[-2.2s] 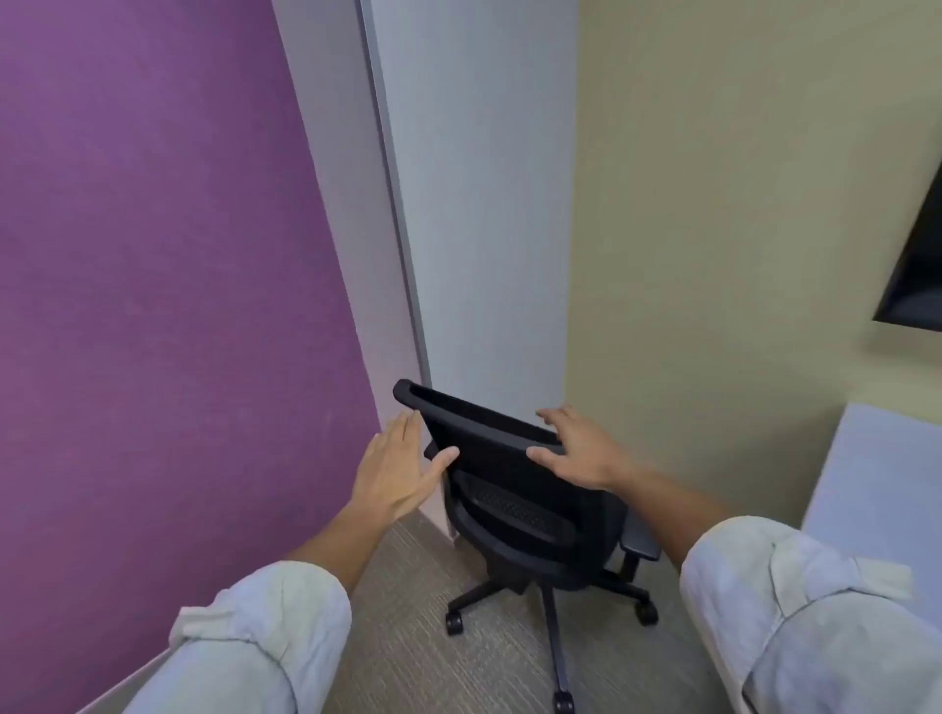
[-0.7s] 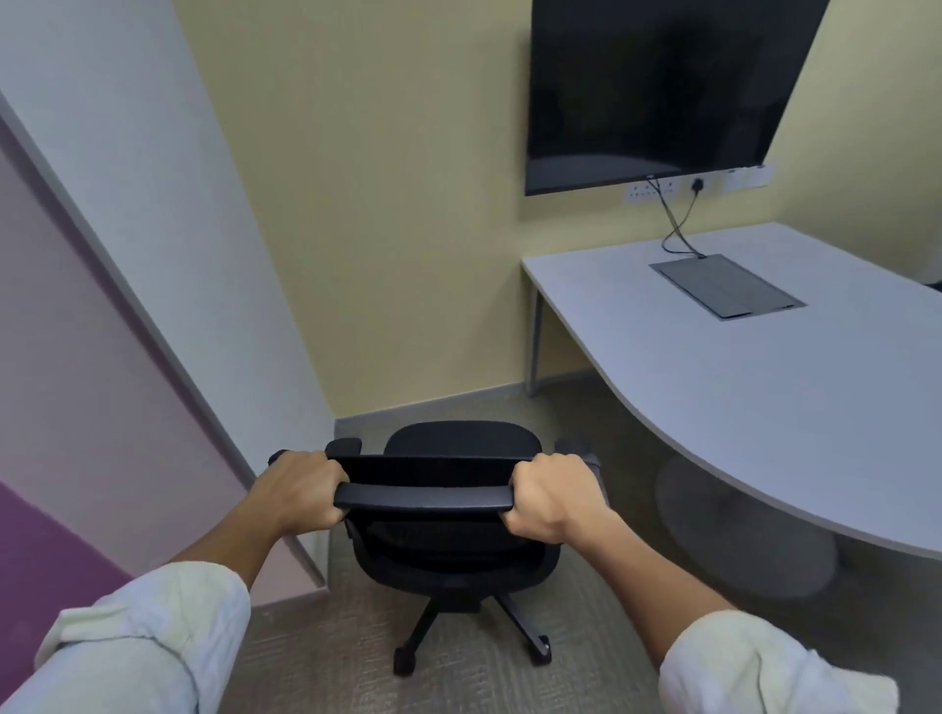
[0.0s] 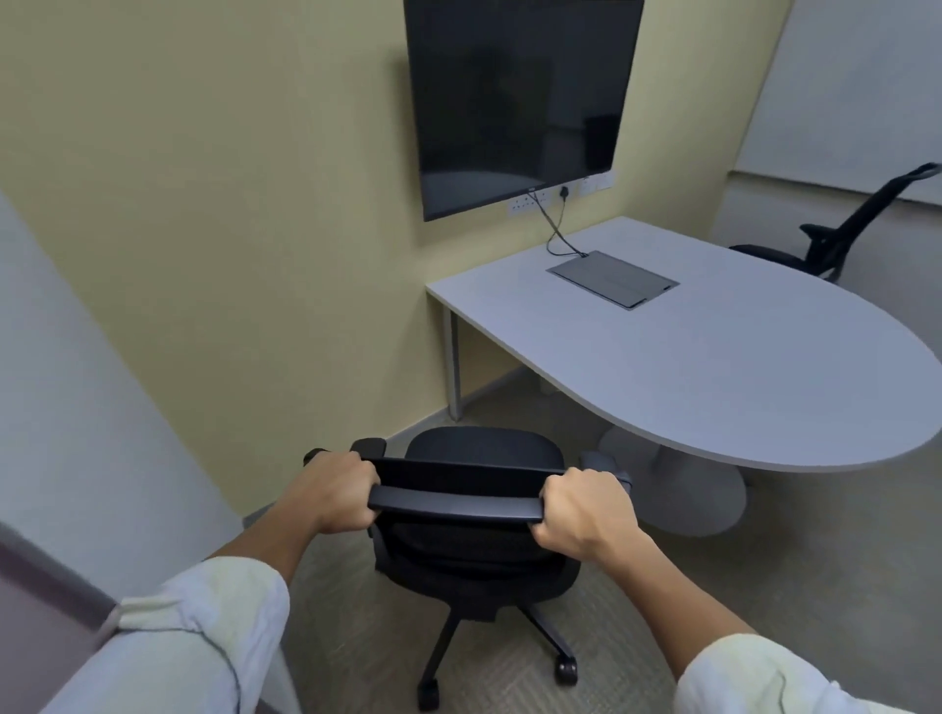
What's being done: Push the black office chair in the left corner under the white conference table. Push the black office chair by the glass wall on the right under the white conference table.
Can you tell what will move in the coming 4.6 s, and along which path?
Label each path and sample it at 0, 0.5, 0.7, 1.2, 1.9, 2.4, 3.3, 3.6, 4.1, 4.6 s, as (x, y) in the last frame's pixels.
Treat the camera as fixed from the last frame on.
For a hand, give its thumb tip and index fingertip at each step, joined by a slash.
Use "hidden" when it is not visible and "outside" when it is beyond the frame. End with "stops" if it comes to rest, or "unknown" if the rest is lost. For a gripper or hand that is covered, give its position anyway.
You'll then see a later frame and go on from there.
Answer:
black office chair: (474, 533) (479, 438) (482, 413) (478, 364) (471, 348) (467, 350) (482, 350) (482, 350) (504, 351) (504, 351)
left hand: (365, 509)/(349, 503) (386, 387)/(375, 385) (396, 356)/(390, 355) (410, 294)/(407, 293) (411, 273)/(410, 273) (408, 278)/(408, 278) (426, 268)/(426, 267) (430, 272)/(434, 269) (519, 293)/(533, 286) (799, 392)/(808, 367)
right hand: (540, 519)/(567, 521) (508, 413)/(526, 418) (508, 379)/(520, 382) (485, 323)/(493, 324) (461, 298)/(469, 301) (467, 304)/(475, 308) (479, 296)/(485, 300) (460, 282)/(475, 293) (575, 331)/(592, 312) (921, 506)/outside

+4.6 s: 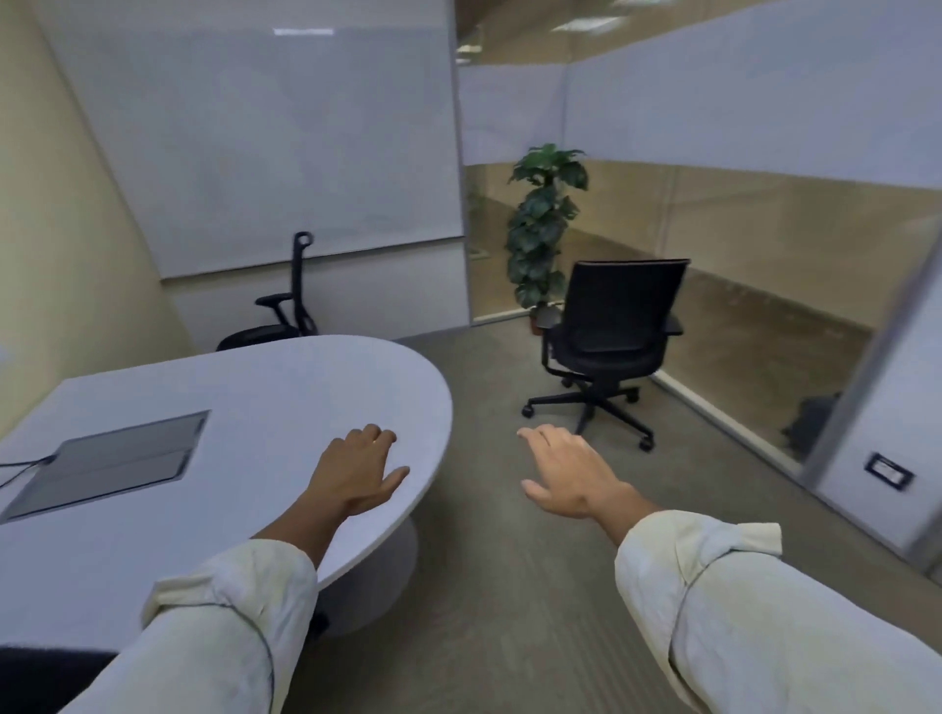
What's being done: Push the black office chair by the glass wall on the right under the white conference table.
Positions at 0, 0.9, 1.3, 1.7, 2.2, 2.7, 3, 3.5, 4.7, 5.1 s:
black office chair: (611, 336) (611, 336) (611, 336) (611, 336) (613, 343) (617, 349) (616, 355) (616, 374) (582, 361) (569, 354)
left hand: (408, 464)/(392, 436) (601, 295)/(589, 284) (623, 269)/(612, 258) (615, 267)/(607, 257) (610, 280)/(606, 279) (628, 288)/(623, 287) (637, 298)/(633, 300) (647, 321)/(646, 325) (609, 330)/(609, 337) (588, 332)/(586, 341)
right hand: (524, 479)/(523, 428) (676, 324)/(682, 298) (689, 282)/(691, 263) (663, 270)/(664, 254) (659, 277)/(666, 276) (672, 283)/(679, 280) (677, 292)/(683, 287) (675, 305)/(681, 300) (593, 306)/(588, 308) (573, 307)/(570, 307)

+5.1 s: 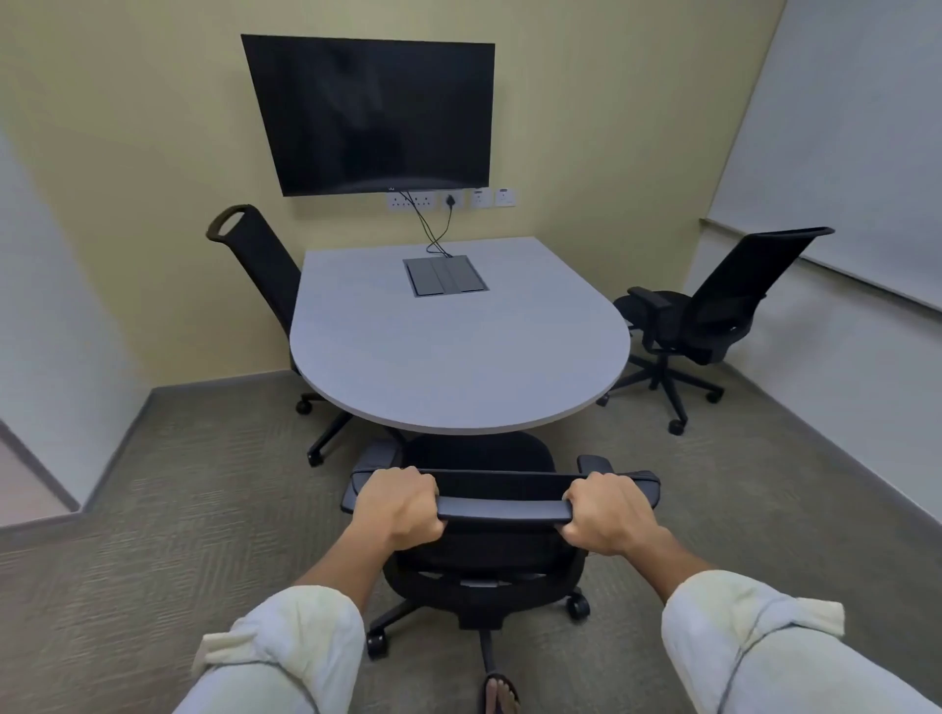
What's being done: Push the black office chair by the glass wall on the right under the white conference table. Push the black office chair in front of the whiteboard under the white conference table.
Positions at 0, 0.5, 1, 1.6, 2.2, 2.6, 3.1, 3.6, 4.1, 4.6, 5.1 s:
black office chair: (486, 545) (490, 513) (486, 486) (492, 483) (662, 375) stops
left hand: (435, 516)/(422, 517) (448, 472)/(443, 473) (445, 418)/(434, 418) (490, 431)/(471, 413) (639, 362)/(610, 345) (789, 315)/(747, 300) (814, 280)/(784, 272) (832, 239)/(806, 232) (840, 227)/(819, 221) (801, 235)/(779, 235) (814, 240)/(785, 252)
right hand: (568, 525)/(580, 525) (581, 474)/(585, 476) (560, 421)/(564, 421) (567, 424)/(564, 401) (756, 372)/(748, 332) (904, 338)/(903, 296) (893, 311)/(897, 278) (897, 269)/(901, 244) (900, 235)/(901, 214) (835, 236)/(830, 223) (824, 246)/(822, 246)

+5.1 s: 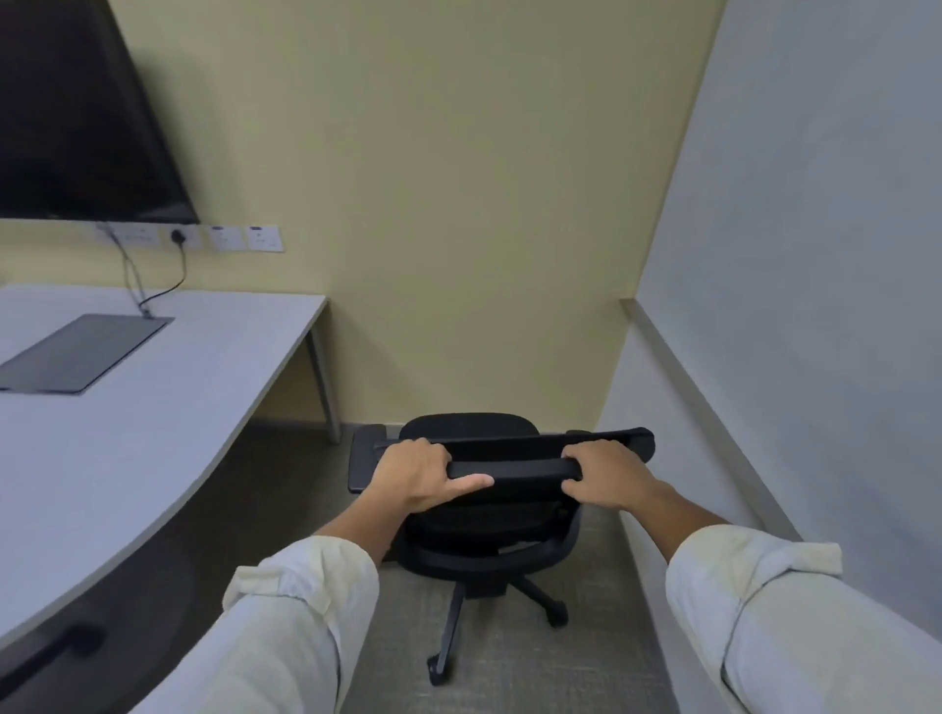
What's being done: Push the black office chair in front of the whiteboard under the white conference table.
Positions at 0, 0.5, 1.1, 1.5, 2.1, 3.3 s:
black office chair: (489, 508) (469, 559) (410, 516) (359, 479) (326, 433) (298, 401)
left hand: (492, 479)/(433, 484) (498, 548)/(418, 562) (423, 481)/(350, 506) (369, 405)/(313, 435) (356, 318)/(321, 353) (325, 274)/(306, 310)
right hand: (565, 483)/(566, 479) (587, 528)/(605, 526) (497, 455)/(519, 449) (435, 383)/(441, 380) (382, 308)/(377, 310) (338, 274)/(329, 277)

